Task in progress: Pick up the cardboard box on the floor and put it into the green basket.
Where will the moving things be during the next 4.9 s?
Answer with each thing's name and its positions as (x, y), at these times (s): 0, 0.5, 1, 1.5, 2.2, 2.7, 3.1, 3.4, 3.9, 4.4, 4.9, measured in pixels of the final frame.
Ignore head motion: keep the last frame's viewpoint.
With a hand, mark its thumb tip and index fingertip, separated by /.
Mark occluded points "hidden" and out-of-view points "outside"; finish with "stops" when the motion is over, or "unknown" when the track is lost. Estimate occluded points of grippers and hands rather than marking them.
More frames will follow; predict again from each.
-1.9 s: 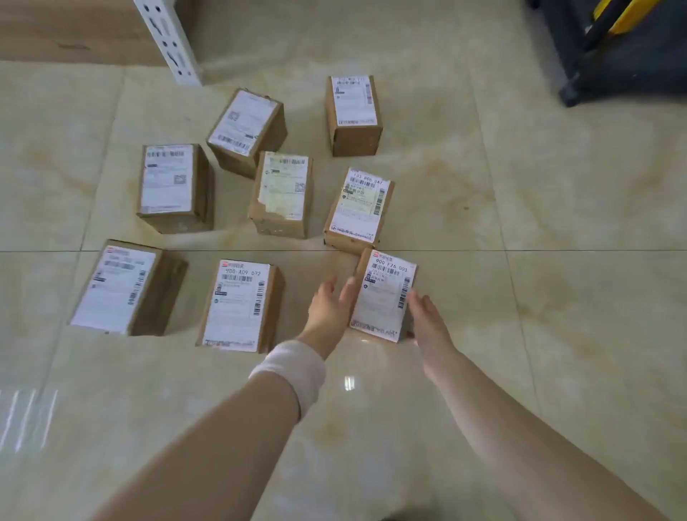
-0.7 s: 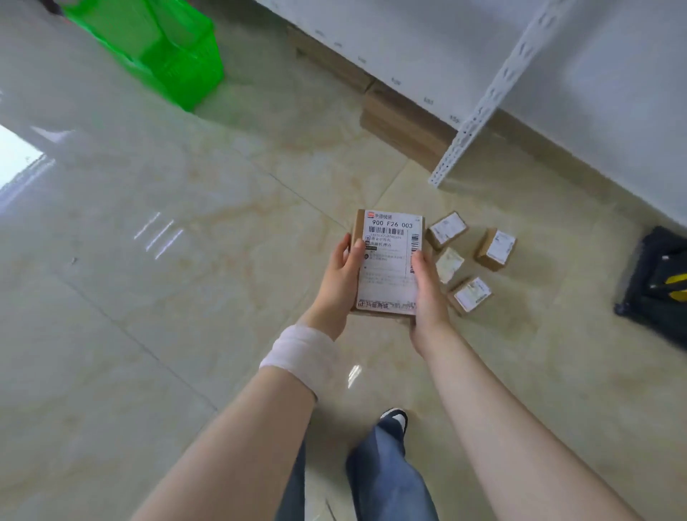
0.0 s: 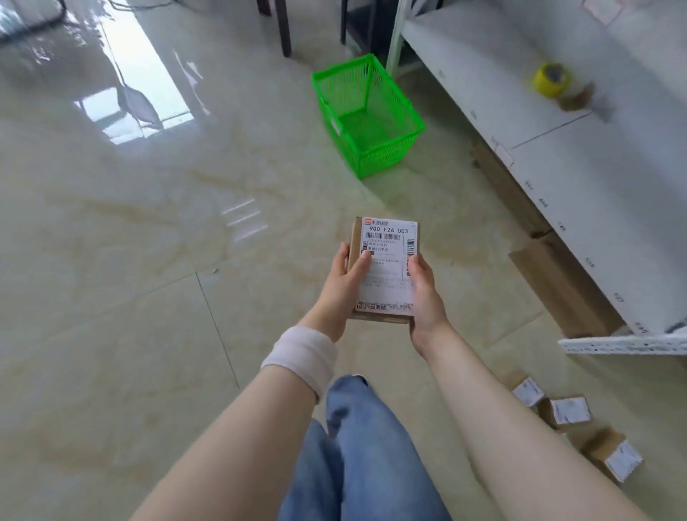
cardboard box labeled 900 F26 003: (385, 269) (287, 112) (328, 33) (373, 46) (372, 148) (372, 143) (385, 134) stops
left hand: (372, 253)/(360, 239) (269, 85)/(259, 94) outside/(320, 21) (372, 26)/(369, 34) (373, 138)/(373, 137) (380, 130)/(382, 134) (375, 126)/(373, 132) (378, 131)/(376, 136) (377, 100)/(374, 109) (411, 109)/(410, 120) (451, 285)/(447, 294)
right hand: (408, 256)/(401, 250) (296, 96)/(303, 102) (339, 24)/(343, 32) (380, 40)/(381, 49) (376, 147)/(380, 154) (373, 150)/(366, 151) (395, 138)/(389, 141) (394, 140)/(398, 148) (394, 105)/(400, 117) (414, 112)/(416, 127) (448, 305)/(446, 317)

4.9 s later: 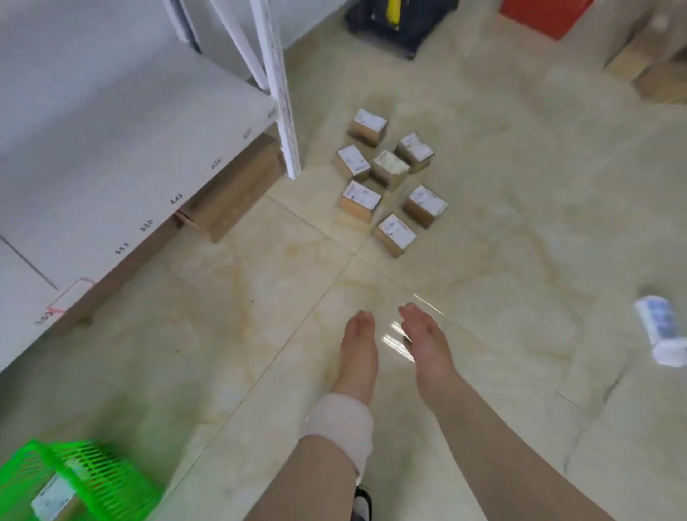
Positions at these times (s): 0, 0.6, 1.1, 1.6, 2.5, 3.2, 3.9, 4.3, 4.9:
cardboard box labeled 900 A09 072: (425, 205) (425, 205) (425, 205) (425, 205) (442, 178) (470, 195) outside outside outside
left hand: (368, 311)/(369, 309) (511, 175)/(495, 187) (490, 123)/(478, 138) (447, 165)/(441, 177) (427, 176)/(414, 180) (456, 205)/(418, 232) outside outside outside
right hand: (401, 306)/(403, 300) (548, 179)/(538, 190) (524, 105)/(517, 118) (470, 145)/(466, 152) (439, 162)/(429, 174) (444, 172)/(428, 191) outside outside outside

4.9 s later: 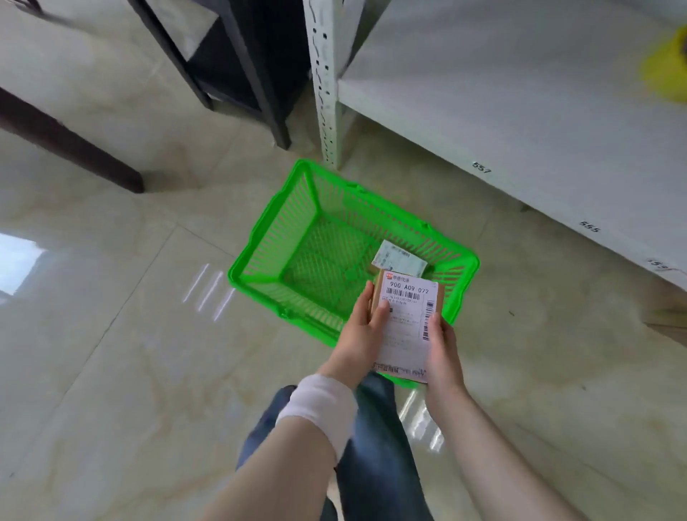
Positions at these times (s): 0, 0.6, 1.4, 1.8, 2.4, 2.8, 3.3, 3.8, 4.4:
cardboard box labeled 900 A09 072: (406, 327) (402, 268) (401, 274) (408, 260) stops
left hand: (387, 300)/(371, 281) (395, 254)/(390, 241) (384, 253)/(380, 250) (382, 263)/(380, 256) (432, 261)/(418, 251) outside/(660, 466) outside outside outside
right hand: (428, 309)/(419, 310) (410, 265)/(411, 263) (425, 284)/(428, 296) (435, 259)/(429, 263) (460, 275)/(472, 281) outside outside outside outside

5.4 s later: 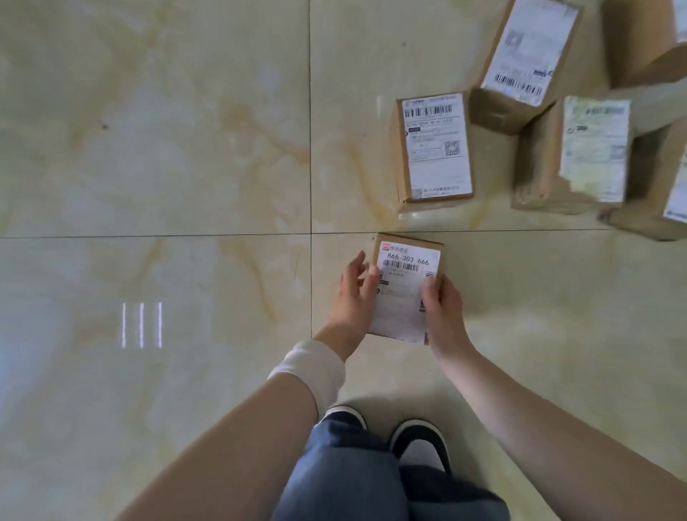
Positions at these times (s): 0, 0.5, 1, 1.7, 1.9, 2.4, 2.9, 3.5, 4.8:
cardboard box labeled 866 303 666: (405, 289) (396, 284) hidden hidden hidden hidden outside outside outside
left hand: (382, 261)/(367, 251) (352, 259)/(357, 254) unknown
right hand: (422, 270)/(409, 276) (421, 264)/(402, 262) unknown

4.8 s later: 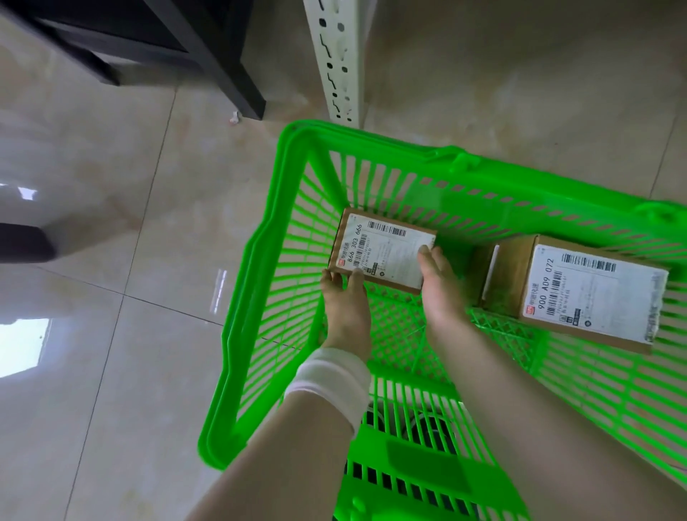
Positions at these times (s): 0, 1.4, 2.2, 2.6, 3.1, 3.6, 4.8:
cardboard box labeled 866 303 666: (383, 251) (369, 246) stops

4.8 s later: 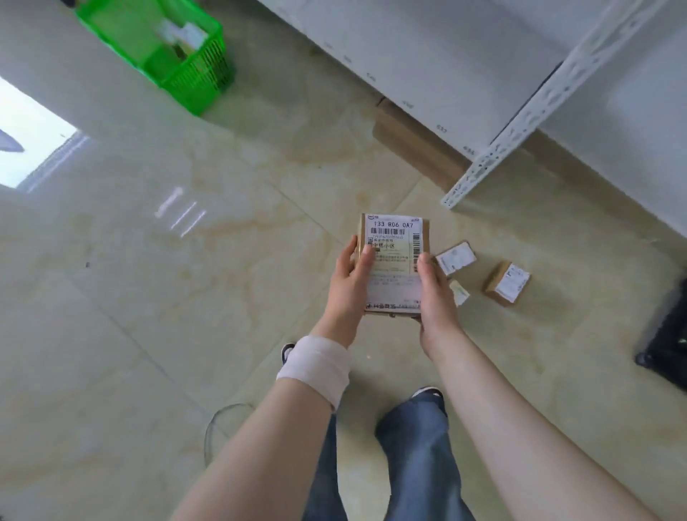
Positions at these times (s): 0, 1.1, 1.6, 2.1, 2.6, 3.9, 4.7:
cardboard box labeled 133 R06 0A7: (393, 264) outside outside outside (141, 1) (157, 8) (152, 6)
left hand: (370, 245)/(361, 234) outside outside outside outside/(144, 0) (139, 8)/(145, 12) outside
right hand: (419, 252)/(403, 254) outside outside outside (150, 1)/(150, 8) (175, 8)/(171, 16) outside

